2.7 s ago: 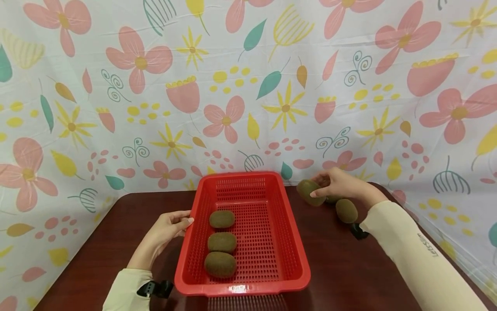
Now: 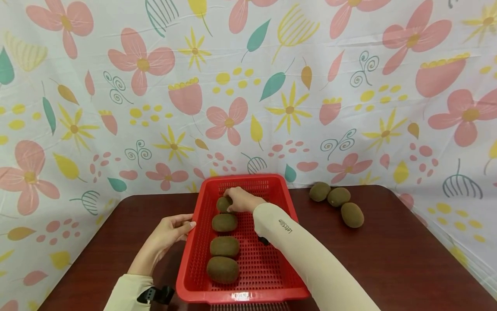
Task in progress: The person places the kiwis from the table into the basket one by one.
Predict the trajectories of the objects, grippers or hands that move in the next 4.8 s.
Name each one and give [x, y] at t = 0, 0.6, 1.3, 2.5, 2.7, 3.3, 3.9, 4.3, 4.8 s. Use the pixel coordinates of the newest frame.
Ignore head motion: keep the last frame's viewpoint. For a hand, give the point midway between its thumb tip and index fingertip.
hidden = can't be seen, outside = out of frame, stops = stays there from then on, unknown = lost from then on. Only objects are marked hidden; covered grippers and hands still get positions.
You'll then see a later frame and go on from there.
right hand: [233, 204] [233, 210] [230, 209] [252, 179] [271, 177] [322, 182] [355, 197] [357, 203] [362, 206]

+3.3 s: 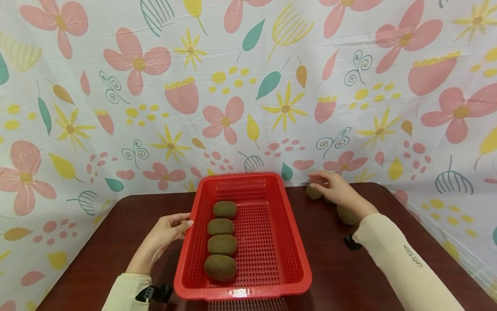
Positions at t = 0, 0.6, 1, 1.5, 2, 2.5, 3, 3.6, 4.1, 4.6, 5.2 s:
brown kiwi: [346, 215] [346, 215] [348, 212] [350, 212] [350, 214] [351, 214] [348, 207] [331, 192] [309, 177] [280, 170] [249, 179]
right hand: [318, 180] [350, 194] [352, 200] [357, 203] [362, 208] [364, 209] [361, 202] [343, 185] [320, 172] [290, 166] [257, 176]

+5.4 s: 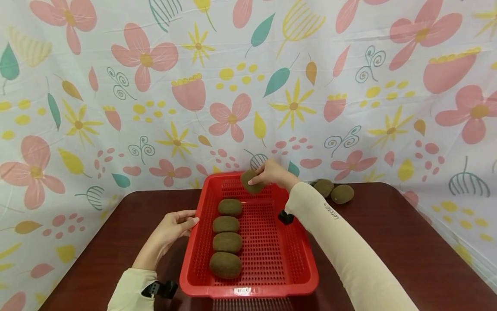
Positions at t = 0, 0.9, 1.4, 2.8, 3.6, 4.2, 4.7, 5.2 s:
brown kiwi: [252, 181] [264, 201] [266, 204] stops
right hand: [260, 180] [269, 194] [270, 197] [280, 179] [328, 170] [352, 183] [353, 191] [350, 197]

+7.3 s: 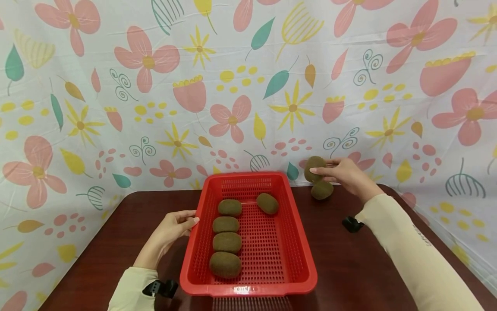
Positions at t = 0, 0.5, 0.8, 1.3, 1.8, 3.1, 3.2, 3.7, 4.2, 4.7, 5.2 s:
brown kiwi: [315, 169] [283, 164] [268, 170] [250, 184] [248, 200] [253, 213] stops
right hand: [326, 164] [292, 161] [277, 166] [259, 181] [256, 201] [261, 212] [259, 210] [260, 200] [273, 176] [311, 170] [335, 177]

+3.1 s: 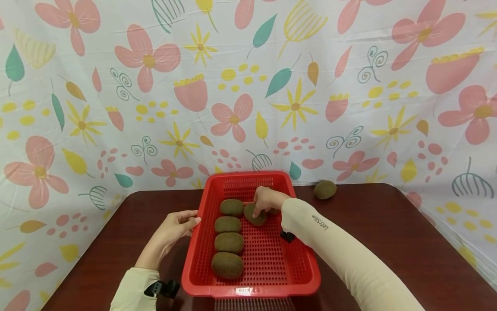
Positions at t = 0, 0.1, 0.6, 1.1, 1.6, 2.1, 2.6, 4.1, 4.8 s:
brown kiwi: [325, 189] [325, 189] [325, 189] [325, 189] [325, 189] [325, 189] [323, 190] [326, 184] [322, 171]
right hand: [263, 212] [262, 210] [262, 200] [276, 176] [314, 169] [338, 176] [336, 185] [339, 180] [332, 166]

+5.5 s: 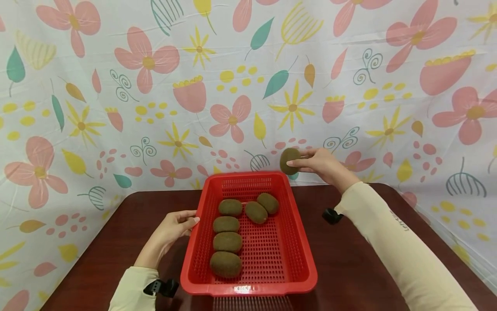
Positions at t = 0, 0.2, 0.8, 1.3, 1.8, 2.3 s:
brown kiwi: [290, 161] [280, 163] [256, 177] [247, 195] [250, 214] [252, 228]
right hand: [301, 158] [290, 160] [266, 174] [256, 194] [258, 212] [259, 226]

